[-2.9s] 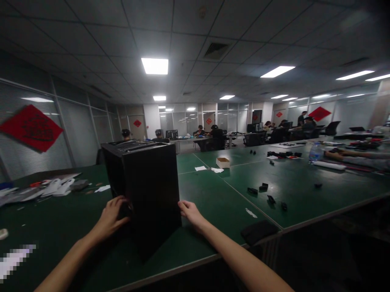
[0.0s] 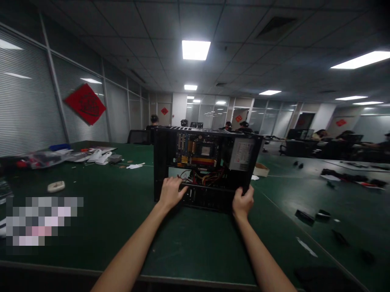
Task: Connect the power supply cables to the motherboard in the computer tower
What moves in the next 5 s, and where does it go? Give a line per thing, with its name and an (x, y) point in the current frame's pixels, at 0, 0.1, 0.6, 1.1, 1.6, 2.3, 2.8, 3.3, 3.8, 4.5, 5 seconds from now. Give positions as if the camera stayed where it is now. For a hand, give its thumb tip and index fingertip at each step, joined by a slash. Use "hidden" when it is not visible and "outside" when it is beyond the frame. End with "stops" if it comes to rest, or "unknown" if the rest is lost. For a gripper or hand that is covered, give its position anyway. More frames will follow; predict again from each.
multicolored power cable bundle with black connector: (200, 178) (200, 178) (200, 178) (200, 178) (193, 173) (205, 156) (206, 160) (209, 162) (209, 163) (204, 160) (203, 161)
left hand: (188, 186)/(184, 184) (187, 186)/(184, 184) (186, 185)/(184, 183) (185, 185)/(184, 183) (188, 173)/(187, 169) (199, 158)/(203, 152) (200, 161)/(204, 143) (199, 161)/(206, 144) (200, 166)/(207, 145) (200, 167)/(206, 145) (202, 167)/(207, 150)
right hand: (241, 188)/(246, 182) (241, 187)/(246, 182) (241, 186)/(246, 182) (233, 186)/(239, 180) (189, 181)/(190, 172) (200, 153)/(202, 156) (203, 155)/(205, 162) (205, 157)/(201, 156) (205, 156)/(196, 147) (203, 161)/(197, 141) (203, 162)/(200, 136)

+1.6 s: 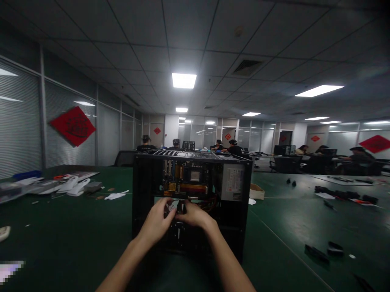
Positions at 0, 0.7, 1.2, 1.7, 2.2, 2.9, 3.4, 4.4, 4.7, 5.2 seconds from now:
multicolored power cable bundle with black connector: (182, 207) (192, 189) (193, 196) (196, 199) (196, 200) (190, 196) (189, 198) (192, 201) (194, 203) (196, 204)
left hand: (175, 208)/(175, 202) (185, 194)/(190, 184) (185, 198)/(190, 174) (185, 199)/(192, 176) (186, 204)/(193, 177) (186, 205)/(192, 177) (188, 205)/(194, 183) (185, 198)/(187, 183) (187, 192)/(190, 183) (189, 195)/(191, 193)
right hand: (178, 218)/(179, 205) (186, 187)/(188, 190) (188, 191)/(192, 198) (191, 195)/(187, 191) (191, 194)/(180, 181) (189, 199)/(182, 173) (189, 202)/(184, 167) (191, 192)/(180, 187) (192, 191)/(185, 185) (195, 195)/(190, 190)

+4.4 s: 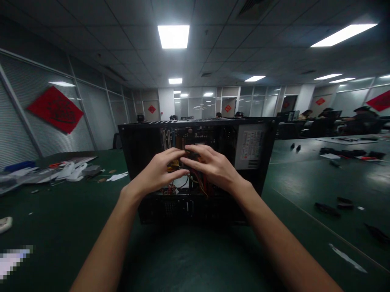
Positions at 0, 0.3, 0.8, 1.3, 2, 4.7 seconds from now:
multicolored power cable bundle with black connector: (197, 175) (200, 176) (202, 177) (200, 176) (198, 180) (201, 182)
cream earbud case: (4, 224) (4, 224) (4, 224) (4, 224) (4, 224) (37, 211)
left hand: (188, 173)/(190, 155) (191, 166)/(193, 154) (193, 169)/(195, 166) (193, 172)/(195, 170) (191, 175)/(196, 171) (34, 212)/(47, 203)
right hand: (196, 165)/(181, 160) (197, 164)/(187, 158) (199, 168)/(193, 163) unknown

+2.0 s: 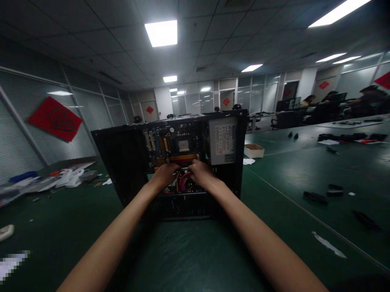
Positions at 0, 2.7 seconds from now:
cream earbud case: (5, 233) (34, 219)
left hand: (177, 174)/(182, 170) (32, 220)/(45, 211)

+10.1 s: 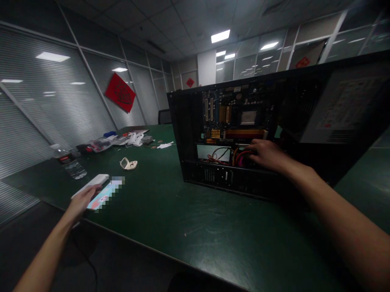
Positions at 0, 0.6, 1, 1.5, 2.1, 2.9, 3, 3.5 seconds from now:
left hand: (98, 188)/(101, 186) (117, 180)/(118, 177) (101, 189)/(103, 185) (104, 192)/(103, 187) (101, 189)/(102, 188) (100, 190)/(102, 187) (104, 192)/(104, 187) (101, 187)/(104, 187)

